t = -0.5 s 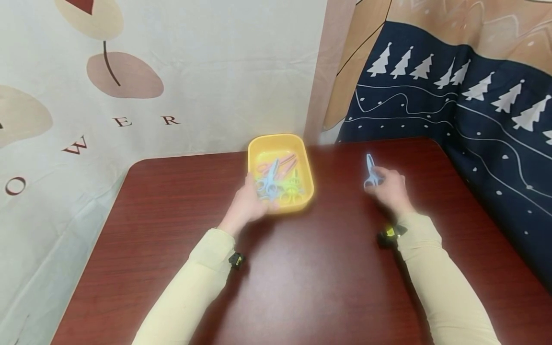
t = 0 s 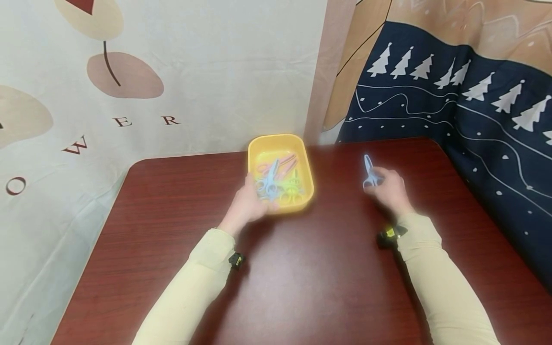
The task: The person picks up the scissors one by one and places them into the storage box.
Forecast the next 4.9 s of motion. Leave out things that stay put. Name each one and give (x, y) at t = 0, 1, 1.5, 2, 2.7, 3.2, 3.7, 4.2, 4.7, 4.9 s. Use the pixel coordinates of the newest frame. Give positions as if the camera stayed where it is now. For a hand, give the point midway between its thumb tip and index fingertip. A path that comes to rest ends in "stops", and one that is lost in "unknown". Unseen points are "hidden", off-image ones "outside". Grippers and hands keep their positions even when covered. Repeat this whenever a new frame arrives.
light blue scissors: (370, 172) (364, 170) (361, 168) (356, 165) (348, 161) (342, 160) (335, 158) (326, 158) (317, 157) (315, 156)
right hand: (362, 178) (361, 174) (359, 169) (354, 165) (346, 163) (341, 161) (335, 159) (325, 158) (317, 158) (314, 157)

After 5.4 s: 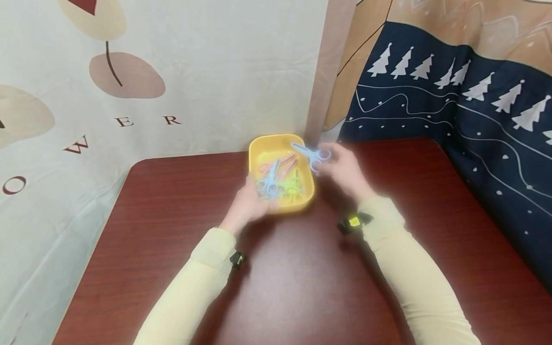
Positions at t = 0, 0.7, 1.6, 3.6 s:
light blue scissors: (310, 154) (300, 157) (290, 166) (281, 167)
right hand: (309, 155) (299, 158) (287, 168) unknown

